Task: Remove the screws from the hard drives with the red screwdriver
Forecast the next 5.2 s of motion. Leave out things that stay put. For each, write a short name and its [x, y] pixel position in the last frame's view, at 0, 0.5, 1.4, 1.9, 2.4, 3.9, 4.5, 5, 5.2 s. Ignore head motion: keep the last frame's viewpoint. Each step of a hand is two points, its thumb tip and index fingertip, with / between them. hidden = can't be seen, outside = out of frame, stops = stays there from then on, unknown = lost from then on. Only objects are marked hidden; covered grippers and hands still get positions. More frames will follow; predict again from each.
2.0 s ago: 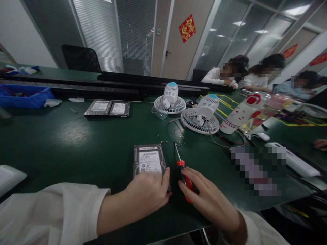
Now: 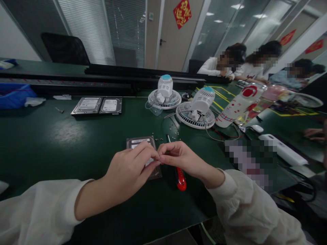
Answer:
small metal screw: [159, 159] [159, 158] [159, 161] [160, 163] [161, 173] stops
left hand: [155, 156]/[155, 159] [155, 156]/[155, 159] [151, 157]/[153, 159] [154, 159]/[154, 162] [155, 171]/[157, 173] [155, 171]/[153, 174] stops
right hand: [157, 159]/[158, 161] [157, 158]/[158, 161] [156, 162]/[159, 162] [157, 164]/[158, 165] [161, 174]/[162, 178] [164, 175]/[166, 180] [162, 176]/[166, 180] stops

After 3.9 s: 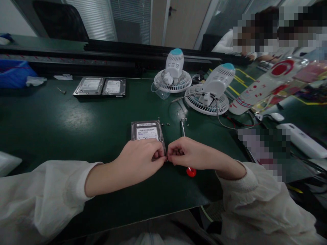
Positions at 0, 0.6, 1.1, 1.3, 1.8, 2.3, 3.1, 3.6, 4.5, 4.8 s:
left hand: [161, 156]/[159, 159] [162, 155]/[158, 158] [161, 155]/[158, 158] [160, 155]/[159, 159] [161, 159]/[161, 159] [162, 160]/[163, 161] [164, 159]/[163, 161] [165, 159]/[163, 161] [165, 160]/[162, 159] [166, 162]/[162, 158]
right hand: [171, 160]/[173, 164] [168, 161]/[173, 165] [167, 159]/[173, 166] [167, 160]/[173, 165] [169, 160]/[173, 166] [170, 162]/[172, 165] [170, 162]/[172, 164] [168, 162]/[172, 163] [169, 161]/[171, 164] [170, 155]/[173, 158]

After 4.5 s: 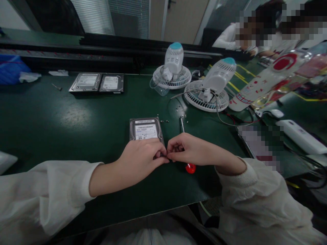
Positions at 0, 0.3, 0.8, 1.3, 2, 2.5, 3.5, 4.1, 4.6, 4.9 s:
red and black screwdriver: [189, 166] [189, 166] [187, 147] [185, 150] [233, 116] [199, 95] [227, 101] [200, 112] [196, 113] [194, 113]
left hand: [164, 157]/[162, 157] [165, 159]/[161, 155] [175, 207]/[159, 205] [175, 210]/[169, 198] [175, 210]/[184, 186] [176, 210]/[183, 178] [178, 200]/[183, 174] [177, 199]/[182, 172] stops
right hand: [169, 158]/[171, 161] [170, 152]/[172, 155] [200, 154]/[179, 157] [195, 153]/[180, 158] [206, 121]/[232, 103] [204, 83]/[220, 74] [231, 94]/[294, 30] [197, 117]/[250, 56] [191, 120]/[239, 57] [211, 128]/[250, 54]

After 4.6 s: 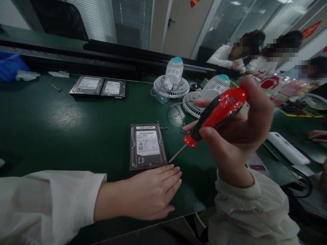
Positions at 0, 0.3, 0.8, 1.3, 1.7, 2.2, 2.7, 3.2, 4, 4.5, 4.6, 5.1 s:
red and black screwdriver: [205, 125] [203, 125] [209, 134] [207, 128] [206, 128] [206, 128] [205, 127] [209, 132] [205, 126] [207, 132] [209, 133] [206, 128]
right hand: [196, 130]/[242, 80] [217, 139]/[253, 80] [208, 139]/[252, 87] [219, 142]/[259, 82] [218, 134]/[257, 84] [226, 147]/[260, 83] [214, 139]/[268, 82] [217, 138]/[254, 89] [228, 132]/[252, 81] [216, 143]/[268, 89] [212, 143]/[252, 96] [223, 135]/[258, 87]

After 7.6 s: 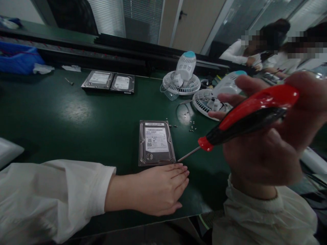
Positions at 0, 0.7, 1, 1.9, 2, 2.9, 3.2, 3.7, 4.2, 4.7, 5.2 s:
red and black screwdriver: [231, 127] hidden hidden [236, 132] [236, 133] [229, 128] [229, 127] [224, 124] [231, 128] [226, 126] [233, 129]

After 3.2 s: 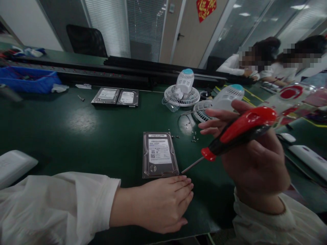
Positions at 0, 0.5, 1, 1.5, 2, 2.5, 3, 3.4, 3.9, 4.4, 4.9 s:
red and black screwdriver: [225, 142] [220, 139] [226, 143] [222, 141] [228, 144] [227, 143] [224, 141] [226, 142] [230, 146] [231, 147] [229, 144]
right hand: [241, 143]/[236, 106] [235, 143]/[233, 108] [221, 146]/[229, 112] [223, 148]/[231, 110] [226, 151]/[234, 108] [234, 154]/[234, 114] [235, 150]/[236, 107] [225, 147]/[241, 112] [229, 152]/[242, 114] [222, 154]/[248, 119] [214, 143]/[239, 122]

